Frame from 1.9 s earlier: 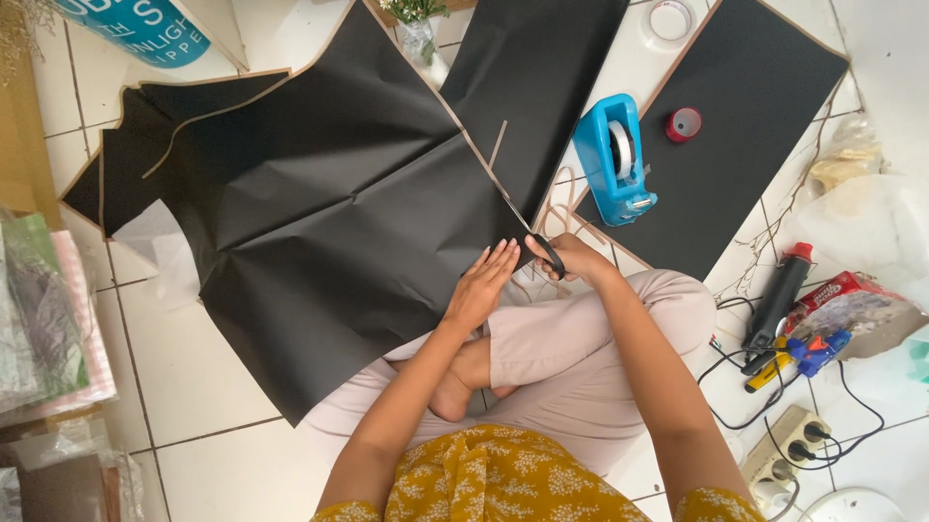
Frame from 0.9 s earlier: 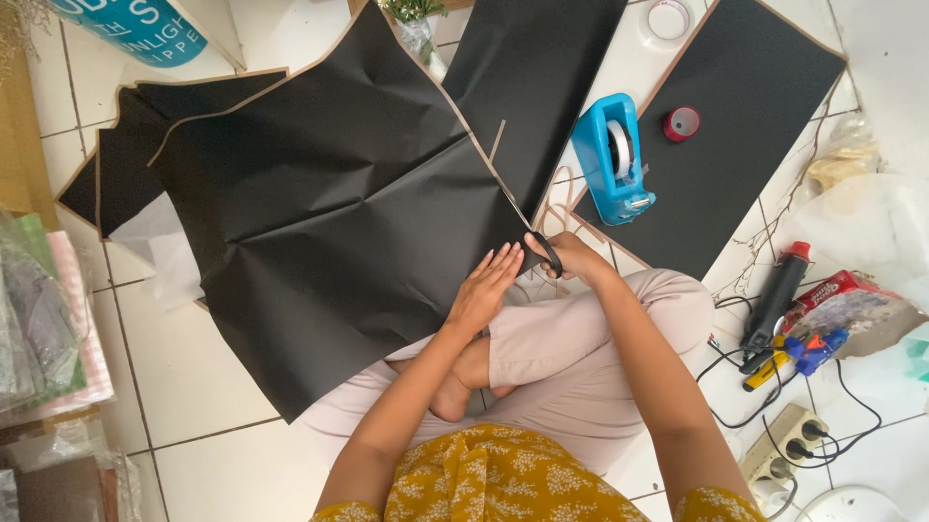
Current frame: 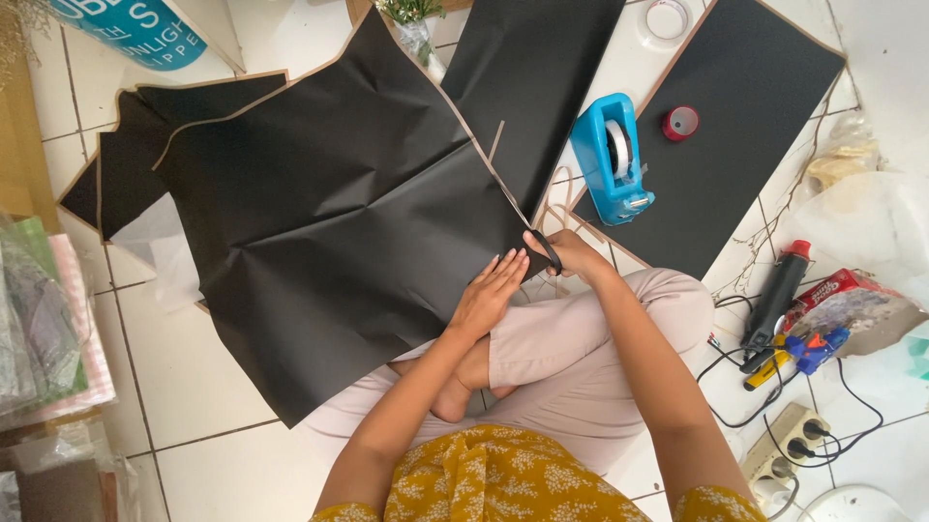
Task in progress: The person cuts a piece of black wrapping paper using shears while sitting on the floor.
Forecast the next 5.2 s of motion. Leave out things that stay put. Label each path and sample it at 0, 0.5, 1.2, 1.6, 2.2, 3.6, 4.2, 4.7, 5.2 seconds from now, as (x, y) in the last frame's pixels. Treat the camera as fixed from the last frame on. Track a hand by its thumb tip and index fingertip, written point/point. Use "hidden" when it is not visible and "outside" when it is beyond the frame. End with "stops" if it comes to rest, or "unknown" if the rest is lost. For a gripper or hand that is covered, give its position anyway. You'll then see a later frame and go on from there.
black-handled shears: (534, 232) (535, 232) (535, 231) (536, 231) (535, 228) (515, 253) (506, 245) (506, 241) (509, 238)
large creased black wrapping paper: (351, 213) (355, 215) (358, 216) (359, 217) (359, 216) (336, 250) (338, 242) (344, 238) (348, 237)
left hand: (517, 285)/(530, 260) (520, 290)/(534, 266) (524, 294)/(537, 270) (526, 298)/(539, 273) (526, 301)/(539, 277) (507, 342)/(524, 308) (457, 257)/(440, 198) (477, 256)/(469, 216) (466, 237)/(465, 212)
right hand: (521, 234)/(540, 262) (520, 231)/(540, 260) (524, 231)/(541, 259) (522, 230)/(540, 257) (522, 228)/(537, 255) (504, 260)/(527, 278) (494, 246)/(512, 270) (494, 242)/(509, 270) (497, 239)/(511, 271)

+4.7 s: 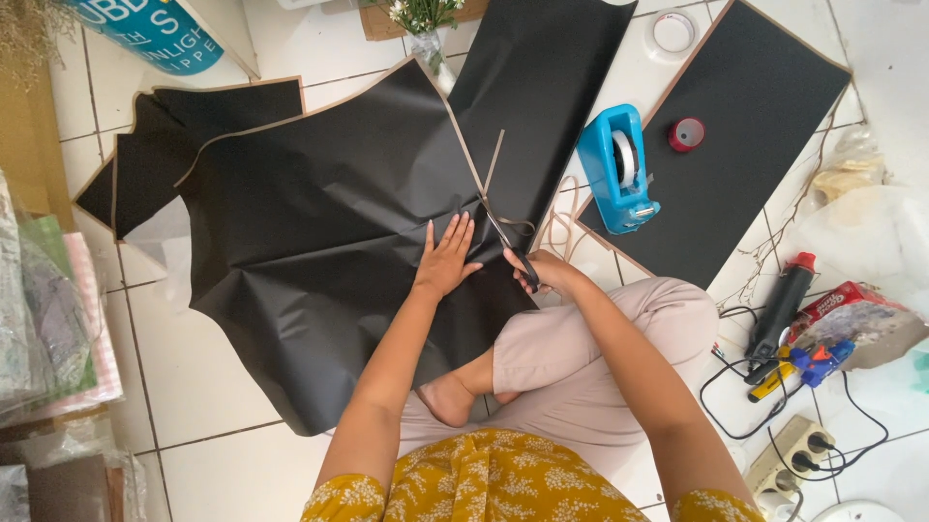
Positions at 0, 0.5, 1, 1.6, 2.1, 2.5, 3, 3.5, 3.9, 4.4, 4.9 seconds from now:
left hand: (483, 263)/(475, 224) (472, 244)/(472, 220) (480, 247)/(481, 222) (484, 249)/(484, 224) stops

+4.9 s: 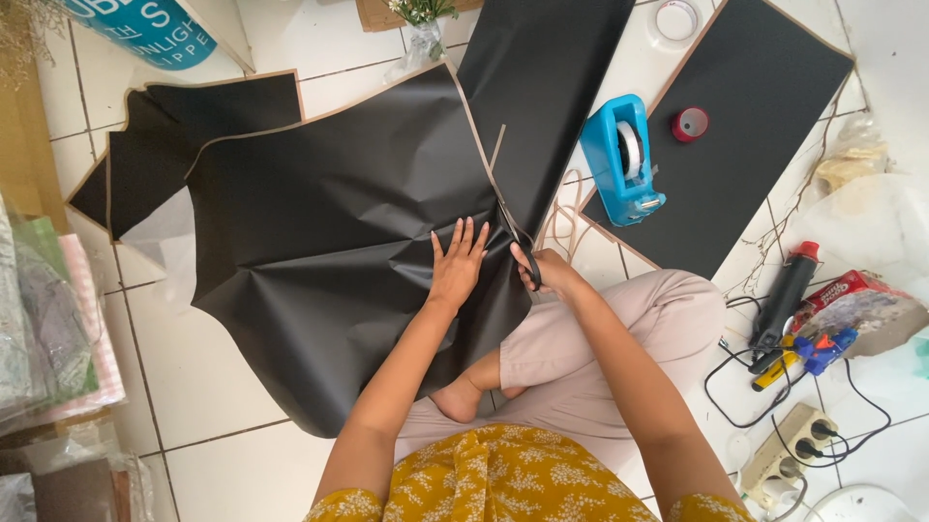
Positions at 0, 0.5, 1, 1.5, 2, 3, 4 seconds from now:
right hand: (509, 245)/(518, 272) (508, 241)/(517, 268) (507, 238)/(519, 266) (508, 236)/(520, 263) (504, 230)/(513, 261) (506, 228)/(517, 260) (508, 222)/(514, 254)

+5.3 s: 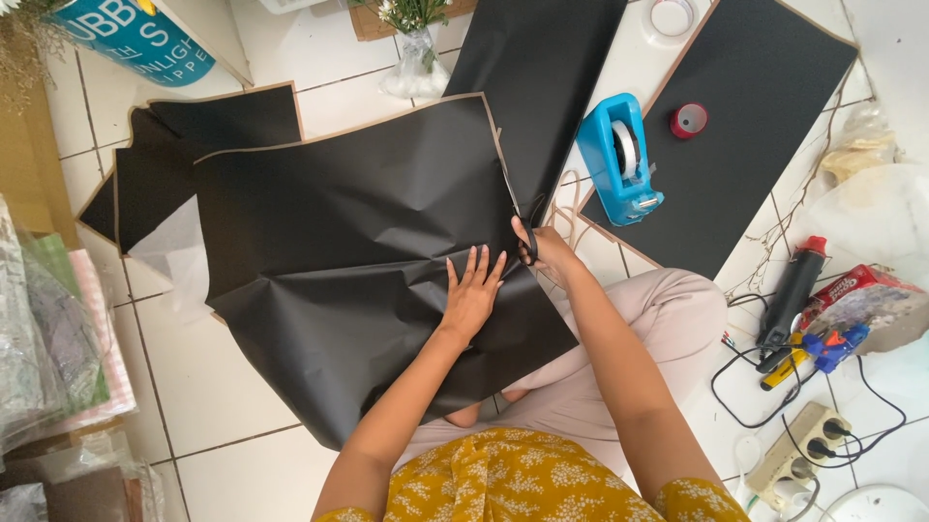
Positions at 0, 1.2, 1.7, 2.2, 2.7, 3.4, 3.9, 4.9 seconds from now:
black-handled shears: (524, 226) (516, 255) (514, 263) (520, 253) (515, 260) (503, 249) (510, 266) (513, 263)
large creased black wrapping paper: (374, 265) (374, 281) (380, 299) (368, 291) (359, 296) (360, 296) (363, 297) (376, 298)
left hand: (501, 282)/(507, 253) (448, 226)/(428, 194) (438, 258)/(416, 222) (458, 237)/(439, 202) (457, 243)/(447, 208) (456, 235)/(458, 208) (479, 255)/(472, 220) (471, 253)/(469, 224)
right hand: (509, 217)/(517, 246) (497, 282)/(514, 286) (508, 290)/(531, 290) (509, 269)/(531, 290) (499, 268)/(525, 298) (489, 253)/(510, 281) (496, 273)/(521, 304) (500, 258)/(511, 292)

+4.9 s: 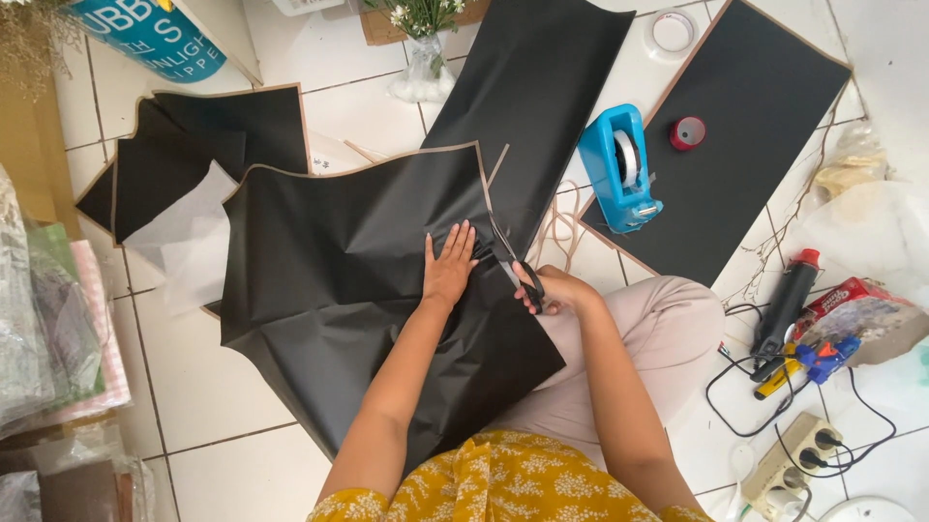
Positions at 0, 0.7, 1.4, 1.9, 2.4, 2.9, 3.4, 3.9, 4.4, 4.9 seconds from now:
black-handled shears: (520, 268) (514, 265) (511, 264) stops
left hand: (477, 259)/(475, 229) (478, 263)/(474, 232) (472, 251)/(470, 250) (476, 249)/(471, 252) (481, 253)/(474, 253) (482, 253)/(476, 254) (482, 254)/(476, 255) (450, 225)/(461, 237) (488, 277)/(471, 229) (494, 285)/(472, 229)
right hand: (508, 263)/(517, 298) (503, 262)/(514, 293) (500, 267)/(511, 295) (494, 252)/(501, 282) stops

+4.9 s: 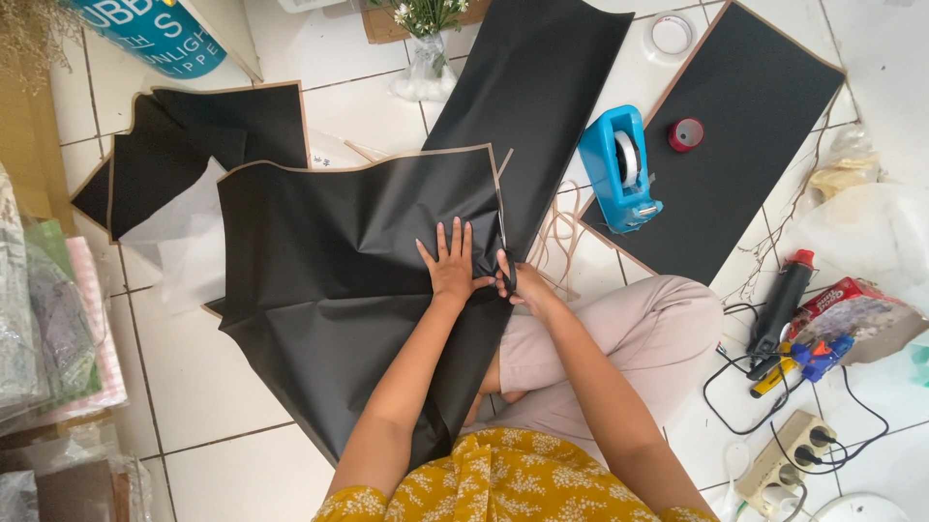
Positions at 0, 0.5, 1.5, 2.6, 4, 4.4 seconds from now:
left hand: (491, 280)/(469, 224) (491, 281)/(469, 224) (491, 282)/(468, 226) (490, 286)/(469, 229) (480, 263)/(467, 218) (481, 264)/(465, 215)

